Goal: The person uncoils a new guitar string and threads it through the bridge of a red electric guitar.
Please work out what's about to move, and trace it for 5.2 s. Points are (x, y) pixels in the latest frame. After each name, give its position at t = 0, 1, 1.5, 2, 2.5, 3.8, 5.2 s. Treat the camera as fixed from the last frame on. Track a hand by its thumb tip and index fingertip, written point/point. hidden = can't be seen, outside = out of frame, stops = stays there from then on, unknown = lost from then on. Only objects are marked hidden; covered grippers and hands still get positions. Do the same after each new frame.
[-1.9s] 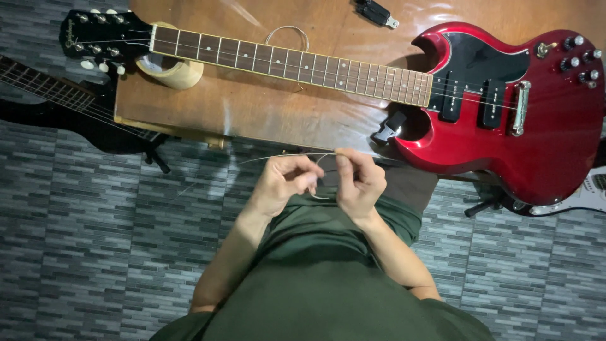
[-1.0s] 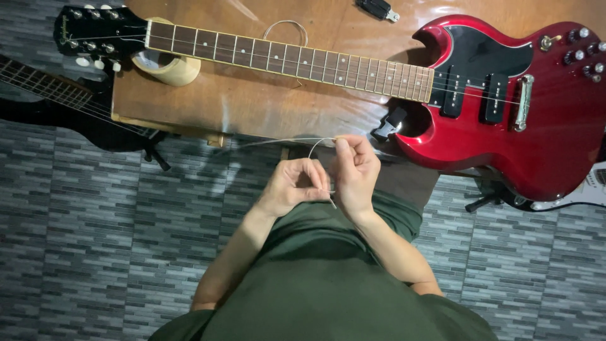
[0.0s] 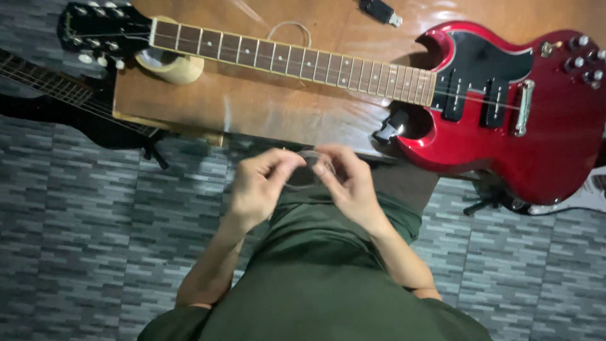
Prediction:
thin metal guitar string: (312, 156) (316, 157) (303, 185) (322, 165) (312, 182) (310, 185) (275, 207)
left hand: (296, 158)/(305, 161) (298, 172)/(309, 186) (287, 175)/(296, 189) (307, 170)/(315, 182) (295, 198)/(304, 214) (299, 169)/(305, 188) (85, 186)/(99, 191)
right hand: (316, 165)/(316, 150) (330, 190)/(317, 173) (325, 189)/(320, 178) (328, 173)/(319, 190) (314, 197)/(302, 196) (333, 158)/(321, 150) (411, 153)/(393, 149)

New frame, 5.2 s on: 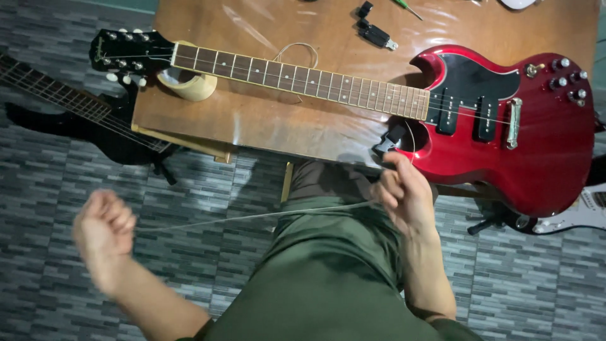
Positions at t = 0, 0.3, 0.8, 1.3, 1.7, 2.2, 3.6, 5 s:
thin metal guitar string: (275, 214) (343, 205) (325, 185) (346, 192) (358, 193) (356, 191) (352, 190) (417, 136)
left hand: (96, 195)/(109, 200) (21, 268)/(44, 254) (284, 169)/(294, 153) (352, 194)/(356, 188) (352, 195)/(354, 195) (348, 188)/(350, 192) (340, 189)/(341, 192) (500, 124)/(492, 129)
right hand: (402, 161)/(385, 158) (371, 162)/(364, 157) (312, 210)/(309, 207) (364, 188)/(356, 194) (360, 194)/(360, 190) (361, 192)/(361, 194) (372, 196)/(366, 199) (539, 132)/(540, 125)

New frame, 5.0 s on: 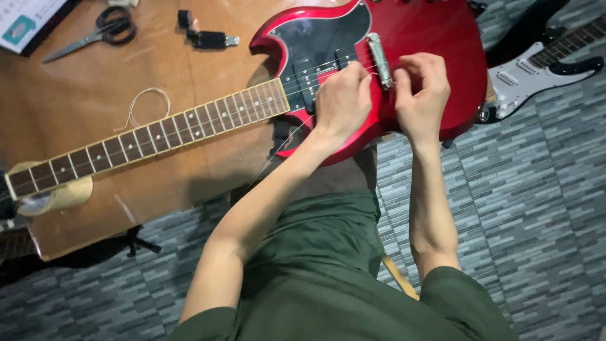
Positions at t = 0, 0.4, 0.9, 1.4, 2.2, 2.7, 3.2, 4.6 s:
thin metal guitar string: (298, 130) (366, 128) (328, 200) (357, 110) (372, 96) (288, 119) (293, 108) (303, 112)
left hand: (366, 77)/(364, 84) (358, 134)/(361, 133) (317, 205)/(323, 204) (349, 111)/(352, 109) (367, 97)/(368, 96) (346, 81)/(346, 92) (348, 80)/(357, 81) (374, 74)/(369, 81)
right hand: (402, 70)/(399, 62) (371, 128)/(369, 123) (345, 198)/(340, 197) (395, 97)/(392, 92) (380, 93)/(377, 106) (408, 71)/(403, 74) (406, 75)/(404, 81) (392, 74)/(386, 74)

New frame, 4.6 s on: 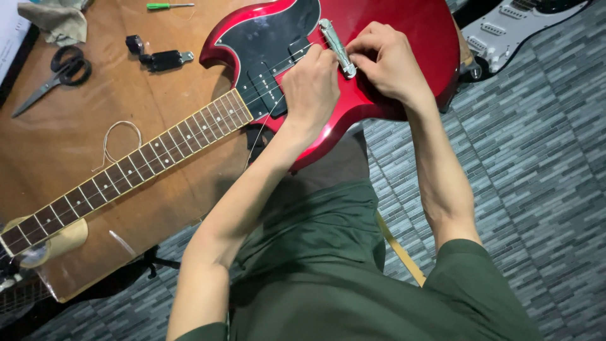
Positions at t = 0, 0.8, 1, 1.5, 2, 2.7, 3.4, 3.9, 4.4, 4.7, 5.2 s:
thin metal guitar string: (270, 114) (270, 121) (272, 121) (272, 140) (328, 63) (256, 113) (258, 110) (258, 112) (266, 104) (264, 104) (243, 107)
left hand: (335, 60)/(331, 68) (331, 61)/(330, 68) (328, 61)/(329, 70) (323, 68)/(325, 70) (317, 69)/(318, 66) (311, 75)/(319, 78) (312, 69)/(317, 79) (319, 61)/(321, 75) (331, 56)/(331, 67) (327, 56)/(328, 58) (307, 52)/(306, 56)
right hand: (352, 55)/(346, 57) (349, 58)/(341, 56) (352, 57)/(344, 58) (353, 53)/(342, 49) (333, 65)/(331, 69) (354, 50)/(351, 46) (361, 55)/(358, 51) (359, 54)/(355, 51) (348, 53)/(342, 50) (349, 51)/(346, 54) (341, 47)/(336, 33)

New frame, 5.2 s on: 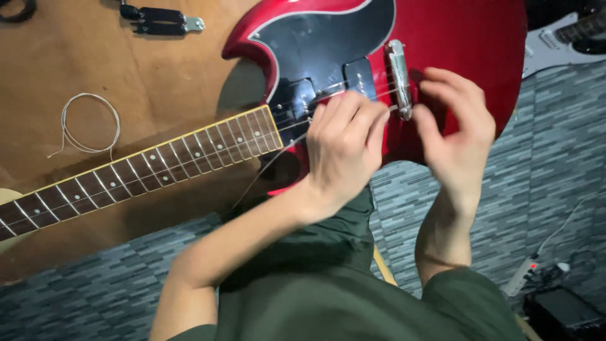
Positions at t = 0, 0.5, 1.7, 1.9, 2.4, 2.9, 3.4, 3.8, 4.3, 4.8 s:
thin metal guitar string: (287, 150) (268, 181) (355, 131) (371, 124) (385, 135) (366, 139) (271, 146) (275, 147) stops
left hand: (386, 108)/(383, 113) (345, 141)/(349, 137) (336, 141)/(345, 132) (356, 136)/(354, 131) (378, 143)/(380, 143) (350, 138)/(352, 142) (359, 116)/(366, 118) (366, 119)/(366, 108) (371, 119)/(368, 105) (373, 120)/(372, 106)
right hand: (419, 102)/(422, 86) (375, 133)/(371, 129) (367, 115)/(364, 119) (370, 120)/(386, 117) (380, 135)/(386, 134) (385, 138)/(378, 139) (397, 101)/(396, 105) (447, 98)/(445, 92) (445, 104)/(443, 98) (442, 104)/(440, 98)

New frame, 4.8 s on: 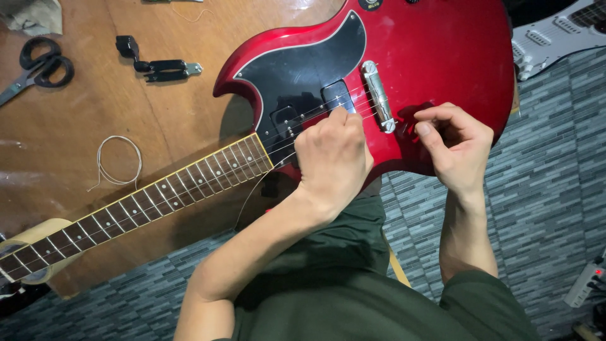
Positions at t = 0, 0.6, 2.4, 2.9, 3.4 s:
left hand: (355, 140)/(351, 128) (360, 135)/(364, 127) (400, 152)/(384, 122) unknown

